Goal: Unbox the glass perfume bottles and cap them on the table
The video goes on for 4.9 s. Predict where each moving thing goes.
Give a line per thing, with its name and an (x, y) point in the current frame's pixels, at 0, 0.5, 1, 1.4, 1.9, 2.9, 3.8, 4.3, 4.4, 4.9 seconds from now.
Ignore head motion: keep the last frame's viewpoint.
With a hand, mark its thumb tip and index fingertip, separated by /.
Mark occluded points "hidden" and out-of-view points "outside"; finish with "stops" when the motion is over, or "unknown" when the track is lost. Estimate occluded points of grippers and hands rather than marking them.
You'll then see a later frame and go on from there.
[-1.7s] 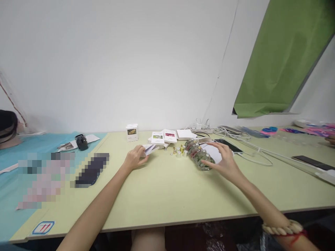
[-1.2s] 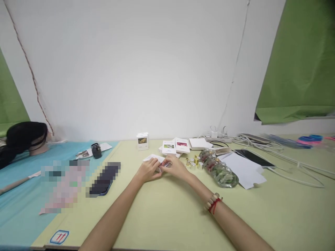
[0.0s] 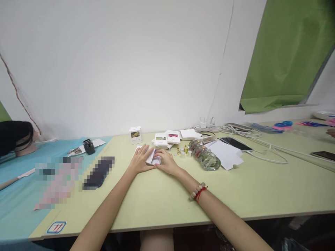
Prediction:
white perfume box with dark green picture: (145, 153) (142, 155) (139, 154) (140, 152) (137, 151) (139, 153) (139, 154) (139, 154) (139, 154) (152, 156)
white cardboard insert: (154, 158) (153, 159) (152, 156) (154, 155) (155, 148) (168, 138) (173, 137) (200, 129) (198, 134) (198, 134)
left hand: (156, 167)/(154, 149) (157, 168)/(155, 151) (155, 166)/(150, 149) (153, 164)/(151, 146) (147, 157)/(144, 142) (144, 159)/(144, 146) (143, 159)/(144, 150) (143, 159)/(145, 150) (143, 158)/(144, 149) (152, 161)/(152, 151)
right hand: (156, 165)/(154, 159) (158, 159)/(155, 154) (157, 156)/(157, 152) (156, 159)/(156, 159) (165, 147)/(164, 146) (179, 141)/(180, 136) (184, 142)/(181, 138) (188, 137)/(196, 129) (185, 139)/(190, 131) (159, 162)/(155, 150)

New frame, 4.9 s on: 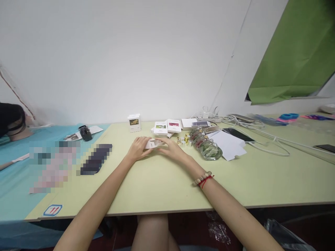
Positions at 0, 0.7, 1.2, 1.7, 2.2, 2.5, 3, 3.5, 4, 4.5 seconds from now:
white perfume box with dark green picture: (151, 144) (157, 136) (171, 122) (182, 128) (183, 127) (181, 126) (179, 124) (179, 126) (178, 126) hidden
left hand: (151, 149)/(151, 140) (141, 145)/(138, 139) (141, 145)/(140, 143) (141, 145)/(140, 143) (141, 145)/(140, 143) (141, 145)/(140, 143) (141, 145)/(140, 143) (145, 144)/(145, 144) (152, 137)/(153, 133) (153, 138)/(154, 134)
right hand: (159, 150)/(155, 138) (166, 135)/(165, 134) (174, 132)/(175, 129) (174, 133)/(174, 136) (174, 141)/(180, 138) (173, 139)/(176, 131) (169, 130)/(181, 118) (178, 118)/(185, 122) (176, 119)/(186, 122) unknown

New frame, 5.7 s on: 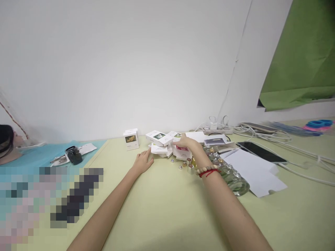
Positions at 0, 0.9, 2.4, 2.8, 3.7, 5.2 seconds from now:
white perfume box with pink picture: (181, 150) (180, 132) (194, 138) stops
white perfume box with printed text: (131, 132) (131, 132) (131, 132) (130, 132) (135, 144) (142, 150)
left hand: (153, 159)/(152, 149) (153, 159)/(152, 154) (132, 150)/(124, 142) (133, 149)/(126, 143) (139, 152)/(135, 149) (146, 155)/(139, 143)
right hand: (172, 144)/(181, 134) (175, 138)/(183, 129) (183, 122)/(179, 117) (184, 121)/(180, 116) (175, 122)/(171, 119) (145, 150)/(146, 138)

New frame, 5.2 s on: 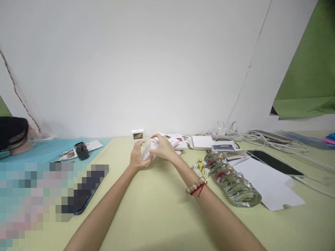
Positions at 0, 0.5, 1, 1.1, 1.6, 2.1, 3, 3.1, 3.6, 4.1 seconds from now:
white perfume box with printed text: (149, 151) (151, 148) (157, 152) (155, 152) (156, 152) (155, 149) (156, 152) stops
left hand: (151, 156)/(146, 143) (158, 154)/(148, 142) (164, 160)/(153, 143) (162, 160)/(153, 143) (163, 159)/(154, 143) (159, 155)/(150, 141) (163, 159)/(154, 142) stops
right hand: (152, 151)/(152, 139) (154, 146)/(154, 138) (158, 151)/(159, 148) (156, 149)/(159, 150) (158, 148)/(161, 152) (165, 142)/(156, 142) (163, 151)/(160, 149) (164, 148)/(161, 148) (163, 151)/(161, 150) (161, 151)/(161, 152)

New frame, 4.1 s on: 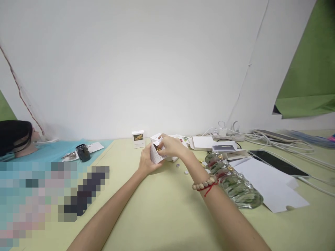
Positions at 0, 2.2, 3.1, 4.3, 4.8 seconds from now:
white perfume box with printed text: (157, 153) (113, 187) (114, 203) (120, 232) (120, 206)
left hand: (163, 161)/(155, 144) (140, 175)/(121, 163) (145, 184)/(127, 168) (151, 197)/(138, 171) (139, 186)/(125, 167)
right hand: (160, 152)/(161, 153) (148, 229)/(156, 239) (206, 183)/(196, 172) (145, 182)/(141, 178) (145, 177)/(139, 169)

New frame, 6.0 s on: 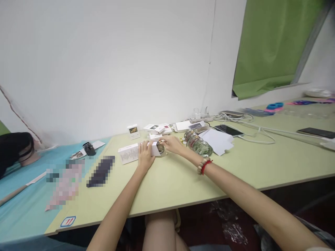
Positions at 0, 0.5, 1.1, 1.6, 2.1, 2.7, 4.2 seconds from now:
white cardboard insert: (151, 149) (152, 143) (153, 147) (154, 147) (159, 153) (164, 152) (162, 127)
round glass perfume bottle: (162, 147) (171, 142) (206, 157) (206, 154) (205, 155) (209, 159) (209, 155)
left hand: (153, 155)/(153, 142) (150, 147)/(156, 133) (154, 155)/(163, 141) (158, 154)/(160, 147) (166, 160)/(163, 149) (161, 159)/(165, 152) (160, 133)/(158, 122)
right hand: (162, 143)/(159, 142) (173, 138)/(170, 138) (209, 150)/(213, 152) (200, 146)/(203, 142) (189, 147)/(194, 142) (205, 152)/(208, 152) (206, 161)/(203, 152)

